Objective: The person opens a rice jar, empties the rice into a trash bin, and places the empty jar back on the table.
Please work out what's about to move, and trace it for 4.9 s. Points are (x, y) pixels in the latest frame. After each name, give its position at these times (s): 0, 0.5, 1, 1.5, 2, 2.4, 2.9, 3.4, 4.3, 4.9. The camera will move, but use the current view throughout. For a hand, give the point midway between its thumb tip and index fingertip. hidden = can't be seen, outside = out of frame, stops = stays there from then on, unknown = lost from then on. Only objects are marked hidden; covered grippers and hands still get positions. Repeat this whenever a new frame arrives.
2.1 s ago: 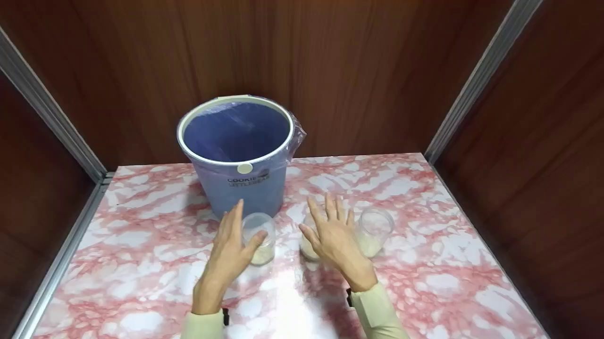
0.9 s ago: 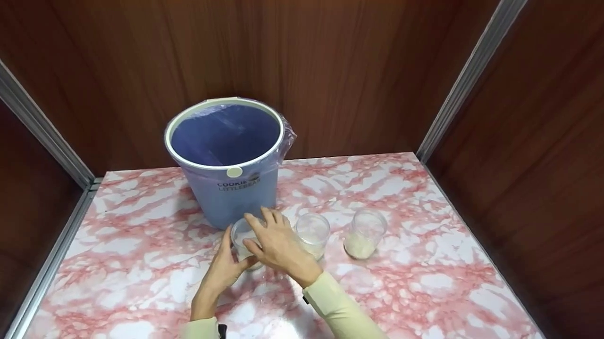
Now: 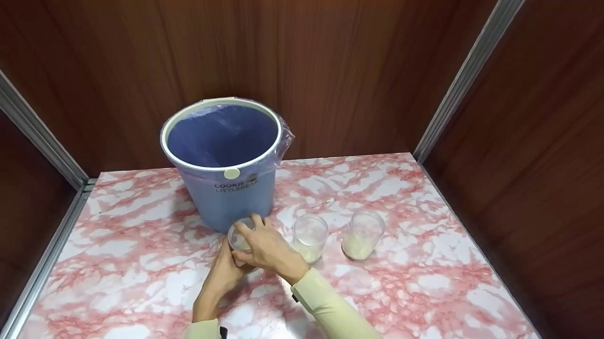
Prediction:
clear plastic rice jar: (244, 243) (246, 243) (251, 246) (259, 249) (259, 262) (264, 273) (267, 264) (267, 264) (269, 270) (272, 270)
clear round jar lid: (244, 234) (248, 233) (253, 232) (264, 237) (265, 253) (269, 266) (276, 253) (277, 256) (276, 260) (281, 259)
left hand: (251, 244) (254, 240) (258, 241) (268, 243) (271, 256) (273, 267) (278, 258) (278, 259) (281, 265) (284, 262)
right hand: (240, 236) (245, 231) (247, 227) (259, 231) (260, 248) (266, 273) (264, 244) (265, 255) (267, 256) (272, 248)

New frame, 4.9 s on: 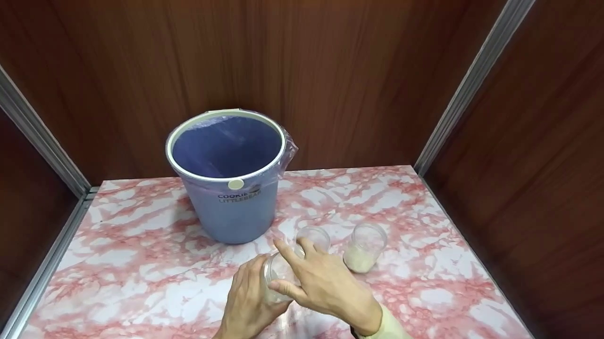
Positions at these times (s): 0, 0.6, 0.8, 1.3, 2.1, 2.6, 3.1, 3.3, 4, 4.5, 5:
clear plastic rice jar: (275, 282) (276, 288) (275, 283) (276, 287) (273, 283) (275, 284) (269, 277) (264, 272) (231, 236) (218, 210) (210, 177)
clear round jar lid: (284, 271) (282, 282) (283, 271) (283, 279) (283, 274) (284, 275) (280, 269) (278, 264) (292, 299) (290, 323) (293, 329)
left hand: (286, 274) (290, 283) (287, 276) (287, 277) (284, 276) (285, 277) (281, 271) (273, 265) (240, 234) (227, 209) (219, 177)
right hand: (275, 260) (271, 284) (278, 255) (276, 280) (273, 272) (275, 261) (269, 267) (275, 260) (281, 288) (280, 322) (285, 332)

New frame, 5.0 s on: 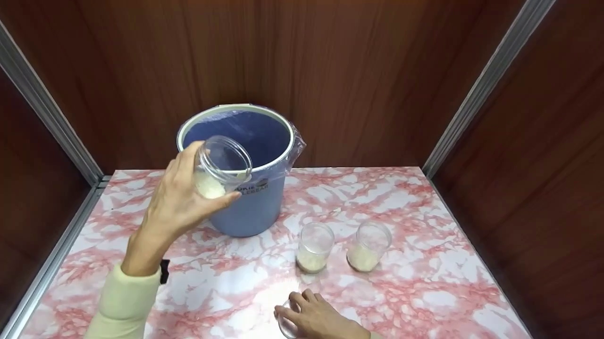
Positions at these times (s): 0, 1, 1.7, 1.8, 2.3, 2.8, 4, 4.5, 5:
clear plastic rice jar: (219, 169) (212, 144) stops
left hand: (228, 168) (219, 143) stops
right hand: (286, 325) (291, 322) (291, 321) (290, 320) (289, 317) (290, 315) stops

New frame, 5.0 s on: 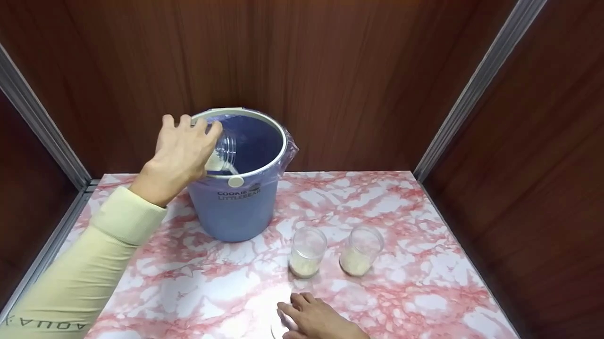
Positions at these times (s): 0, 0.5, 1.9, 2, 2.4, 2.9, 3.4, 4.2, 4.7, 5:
clear plastic rice jar: (204, 148) (202, 147) (198, 142) (197, 142) (201, 140) (215, 140) (209, 143) (209, 141) (212, 140) (207, 140)
left hand: (213, 145) (212, 144) (213, 142) (214, 142) (221, 142) (248, 146) (221, 153) (222, 152) (235, 151) (230, 143)

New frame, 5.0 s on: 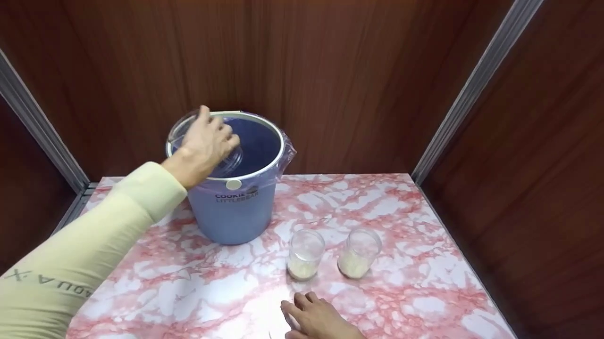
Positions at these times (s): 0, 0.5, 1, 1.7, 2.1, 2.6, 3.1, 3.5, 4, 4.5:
clear plastic rice jar: (205, 143) (196, 135) (190, 140) (189, 172) (192, 208) (209, 243) (224, 265) (231, 276) (235, 282) (235, 284)
left hand: (228, 146) (210, 134) (201, 139) (199, 169) (202, 201) (219, 238) (231, 260) (237, 271) (238, 281) (239, 281)
right hand: (288, 316) (288, 308) (288, 288) (293, 264) (298, 248) (297, 244) stops

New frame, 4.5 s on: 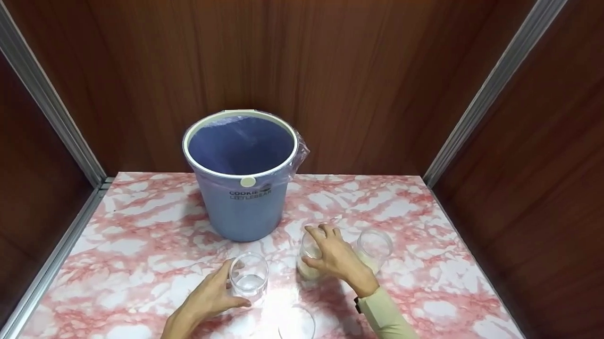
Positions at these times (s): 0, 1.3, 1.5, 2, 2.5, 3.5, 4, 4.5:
clear plastic rice jar: (313, 254) (311, 247) (308, 246) (301, 245) (305, 244) (310, 252) (307, 259) (309, 259)
left hand: (251, 277) (261, 251) (274, 247) (299, 246) (311, 245) (314, 252) (312, 257) (318, 255)
right hand: (309, 239) (314, 229) (314, 226) (310, 227) (308, 230) (312, 234) (311, 244) (315, 232)

